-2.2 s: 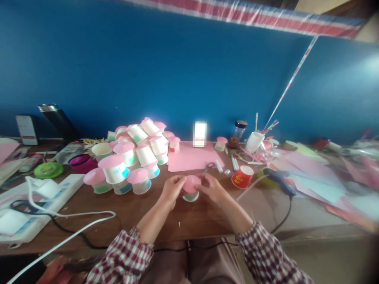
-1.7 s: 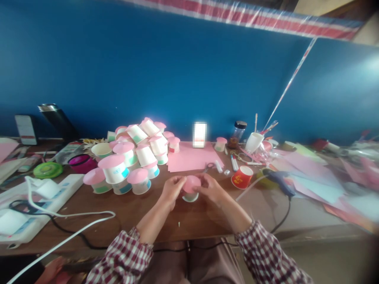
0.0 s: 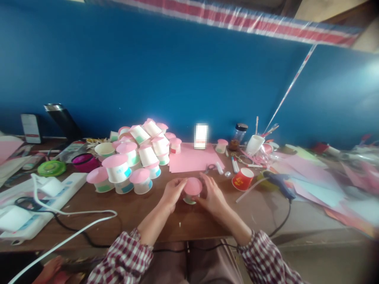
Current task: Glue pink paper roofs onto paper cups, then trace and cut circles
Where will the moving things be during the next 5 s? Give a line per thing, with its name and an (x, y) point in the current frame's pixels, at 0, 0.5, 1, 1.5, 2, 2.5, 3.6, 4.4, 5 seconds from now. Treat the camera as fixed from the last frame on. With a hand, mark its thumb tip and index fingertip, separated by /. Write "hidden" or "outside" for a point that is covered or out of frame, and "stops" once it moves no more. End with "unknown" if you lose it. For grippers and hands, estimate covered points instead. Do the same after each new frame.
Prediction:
paper cup with pink roof: (192, 190) (192, 190) (192, 190) (192, 190) (192, 190) (192, 191) (160, 168) (141, 181) (145, 155)
left hand: (189, 177)/(188, 182) (189, 178)/(188, 182) (188, 179)/(188, 182) (188, 179)/(190, 183) (188, 179)/(189, 183) (188, 180)/(188, 184) (158, 201)/(161, 201) (148, 221)/(152, 218) (154, 225)/(159, 222)
right hand: (194, 197)/(200, 174) (200, 207)/(196, 190) (199, 206)/(195, 190) (200, 206)/(195, 190) (201, 207)/(199, 189) (192, 199)/(197, 185) (163, 177)/(168, 162) (146, 191)/(149, 176) (148, 165)/(153, 150)

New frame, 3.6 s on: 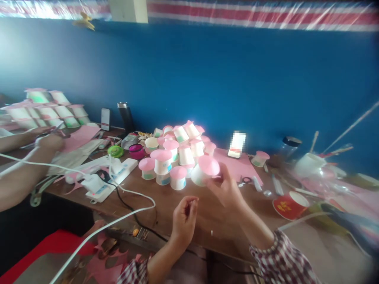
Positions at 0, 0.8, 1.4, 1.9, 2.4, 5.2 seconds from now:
paper cup with pink roof: (205, 170) (187, 179) (195, 157) (195, 153) (202, 151) (173, 124)
left hand: (196, 202)/(198, 202) (186, 218)/(189, 216) (190, 223)/(195, 222) (187, 220)/(191, 219) (186, 221)/(191, 220) unknown
right hand: (206, 180)/(211, 165) (189, 189)/(192, 175) (193, 164)/(198, 151) (192, 161)/(195, 149) (199, 158)/(203, 148) (178, 113)/(178, 108)

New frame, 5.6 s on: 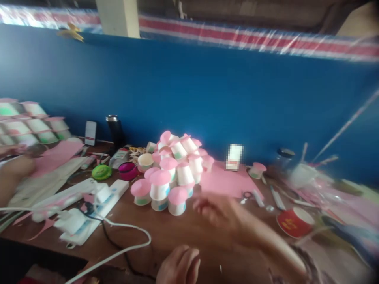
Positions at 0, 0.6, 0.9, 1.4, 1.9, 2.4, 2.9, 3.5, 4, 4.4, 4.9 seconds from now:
white glue stick: (259, 199) (259, 199) (259, 199) (259, 199) (259, 199) (259, 199) (259, 199) (255, 198) (251, 197) (248, 196) (244, 196)
left hand: (193, 260)/(199, 254) outside/(233, 278) (219, 282)/(220, 266) outside outside outside (261, 219)/(262, 215) (252, 210)/(255, 207) (252, 208)/(254, 206) (252, 202)/(251, 197) (251, 203)/(249, 196)
right hand: (205, 207)/(194, 200) outside outside outside outside outside outside/(279, 265) (262, 198)/(259, 196) (257, 195)/(260, 194) (255, 207)/(257, 209) (274, 200)/(270, 198)

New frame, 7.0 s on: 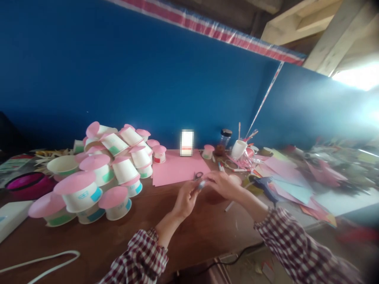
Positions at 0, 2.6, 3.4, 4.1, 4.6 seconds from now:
white glue stick: (201, 185) hidden hidden (232, 166) (232, 166)
small clear glue cap: (204, 182) hidden hidden (234, 162) (234, 162)
left hand: (199, 189)/(203, 181) (203, 193)/(201, 184) (202, 193)/(201, 186) (203, 192)/(200, 186) (200, 191)/(197, 187)
right hand: (205, 180)/(201, 181) (246, 186)/(244, 185) unknown

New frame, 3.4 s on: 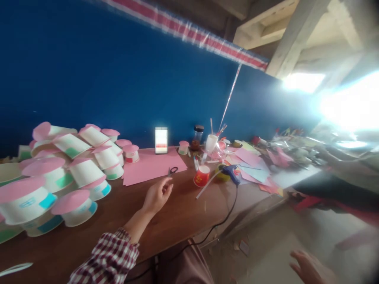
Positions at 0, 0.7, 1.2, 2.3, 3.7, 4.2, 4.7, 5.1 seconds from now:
square pink paper sheet: (248, 157) (248, 157) (248, 157) (247, 157) (183, 230) (141, 229) (133, 231) (133, 231)

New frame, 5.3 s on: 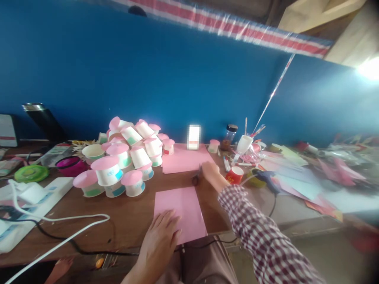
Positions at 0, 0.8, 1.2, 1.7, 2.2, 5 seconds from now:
dark-handled scissors: (198, 174) (205, 165) (204, 165) (208, 165) (212, 166) (212, 166)
left hand: (176, 229)/(181, 218) (176, 228)/(180, 218) (175, 228)/(180, 218) (175, 218)/(180, 208) (178, 214)/(181, 204) (180, 216)/(182, 212)
right hand: (201, 170)/(203, 167) (209, 166)/(211, 162) (206, 166)/(209, 163) (204, 165)/(206, 162) (244, 190)/(241, 184) unknown

